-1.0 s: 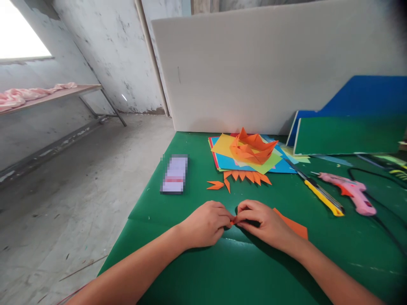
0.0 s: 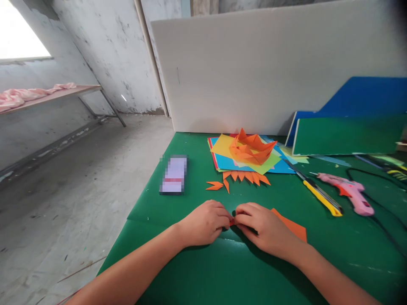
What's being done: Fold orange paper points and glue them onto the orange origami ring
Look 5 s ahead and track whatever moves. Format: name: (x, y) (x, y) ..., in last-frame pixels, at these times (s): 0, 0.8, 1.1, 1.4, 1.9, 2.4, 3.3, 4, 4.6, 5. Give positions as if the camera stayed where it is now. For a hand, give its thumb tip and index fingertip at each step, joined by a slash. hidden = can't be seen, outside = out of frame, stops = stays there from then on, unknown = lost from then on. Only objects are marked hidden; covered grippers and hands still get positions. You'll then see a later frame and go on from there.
small folded orange paper point: (232, 221) (232, 221) (234, 220) (234, 220) (233, 222) (232, 222) (236, 220) (234, 220) (232, 219) (234, 213)
left hand: (222, 226)/(229, 233) (224, 225)/(229, 232) (222, 227)/(229, 234) (224, 226)/(231, 232) (222, 226)/(229, 233) (223, 227)/(229, 234) (224, 228)/(230, 235) (222, 226)/(235, 231) (231, 219)/(231, 221) (230, 214)/(231, 219)
right hand: (240, 223)/(236, 228) (240, 223)/(233, 229) (241, 224)/(235, 231) (241, 224)/(235, 230) (240, 226)/(231, 230) (240, 224)/(234, 229) (249, 226)/(246, 232) (240, 222)/(234, 224) (236, 218)/(236, 224) (240, 212)/(232, 216)

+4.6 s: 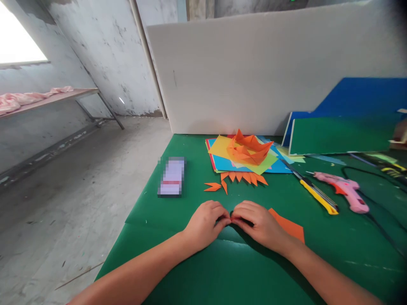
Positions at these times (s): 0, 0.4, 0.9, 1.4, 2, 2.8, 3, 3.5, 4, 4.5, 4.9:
small folded orange paper point: (230, 220) (232, 214) (232, 215) (214, 190) stops
orange paper slip: hidden hidden hidden (270, 226) (266, 214) (230, 210) (230, 207) (230, 205) (229, 210) (232, 211) (232, 214)
flat orange paper rectangle: (290, 227) (290, 227) (290, 227) (290, 227) (284, 230) (262, 253) stops
left hand: (230, 220)/(229, 222) (228, 215)/(229, 220) (221, 215)/(227, 219) (210, 196)/(216, 196) (217, 206)/(225, 203) (220, 212)/(228, 209) (224, 211)/(229, 210) (228, 211)/(229, 212) (231, 214)/(228, 208) (232, 214)/(235, 209) (231, 212)/(234, 212)
right hand: (234, 219)/(234, 225) (237, 213)/(230, 217) (238, 209)/(235, 218) (261, 211)/(261, 207) (259, 214)/(264, 213) (244, 237)/(235, 196) (242, 224)/(236, 195) (235, 219)/(235, 211) (237, 210)/(239, 212) (236, 209)/(234, 210) (235, 210)/(234, 212)

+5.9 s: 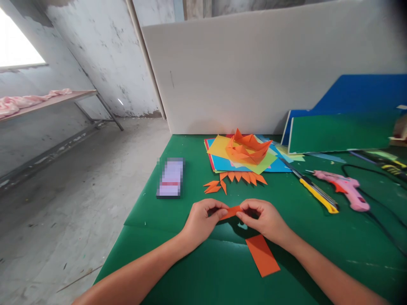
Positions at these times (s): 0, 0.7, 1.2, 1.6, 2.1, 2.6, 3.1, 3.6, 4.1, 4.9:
left hand: (226, 209)/(229, 211) (235, 219)/(230, 217) (223, 213)/(222, 216) (226, 204)/(224, 209) (225, 213)/(228, 211) (226, 217)/(229, 215) (224, 220)/(230, 218) (224, 222)/(230, 218) (228, 223)/(231, 219) (227, 233)/(228, 235)
right hand: (237, 212)/(244, 220) (234, 211)/(237, 217) (243, 202)/(244, 207) (240, 204)/(243, 209) (237, 213)/(230, 207) (236, 220)/(230, 224) (232, 223)/(232, 228) (231, 221)/(238, 225) stops

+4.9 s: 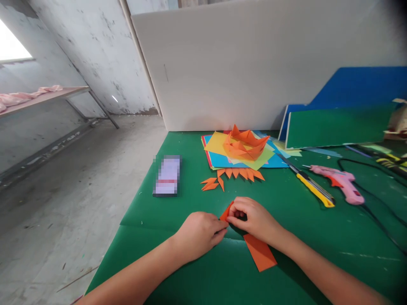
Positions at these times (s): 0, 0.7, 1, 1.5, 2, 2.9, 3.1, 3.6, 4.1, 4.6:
orange paper slip: (227, 213) (226, 215) (227, 215) (227, 214) (228, 214) (228, 215) (228, 215) (230, 216) (234, 214) (236, 216)
left hand: (224, 230)/(225, 232) (224, 230)/(225, 231) (224, 230)/(224, 231) (221, 232)/(222, 230) (222, 236)/(224, 230) (216, 240)/(225, 227) (217, 237)/(224, 227) (219, 234)/(223, 227) (221, 224)/(226, 218) (222, 226)/(230, 218)
right hand: (229, 218)/(236, 222) (230, 217)/(234, 220) (239, 221)/(228, 225) (239, 222)/(229, 227) (240, 222)/(229, 226) (242, 222)/(231, 228) (240, 222)/(231, 228) (238, 212)/(226, 209) (238, 211)/(227, 199) (235, 206)/(229, 204)

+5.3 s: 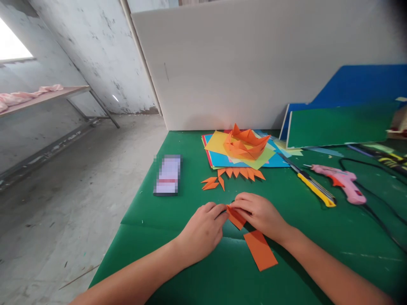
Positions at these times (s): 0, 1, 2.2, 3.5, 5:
right hand: (235, 206)/(229, 209) (239, 210)/(229, 212) (244, 204)/(236, 206) (237, 210)/(233, 216) (236, 213)/(233, 217)

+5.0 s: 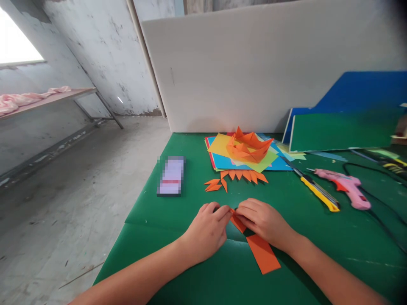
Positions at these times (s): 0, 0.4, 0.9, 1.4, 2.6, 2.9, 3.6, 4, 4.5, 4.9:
left hand: (224, 226)/(234, 215) (224, 226)/(234, 215) (225, 226)/(235, 217) (226, 227)/(236, 217) (221, 223)/(230, 218) (218, 217)/(226, 218) (222, 222)/(231, 221) (221, 225)/(229, 222) (221, 226)/(229, 222) (223, 224)/(230, 220)
right hand: (239, 214)/(236, 218) (238, 214)/(236, 218) (239, 215)/(237, 220) (243, 218)/(249, 225) (247, 211)/(237, 208) (247, 211)/(238, 209) (236, 216)/(229, 217) stops

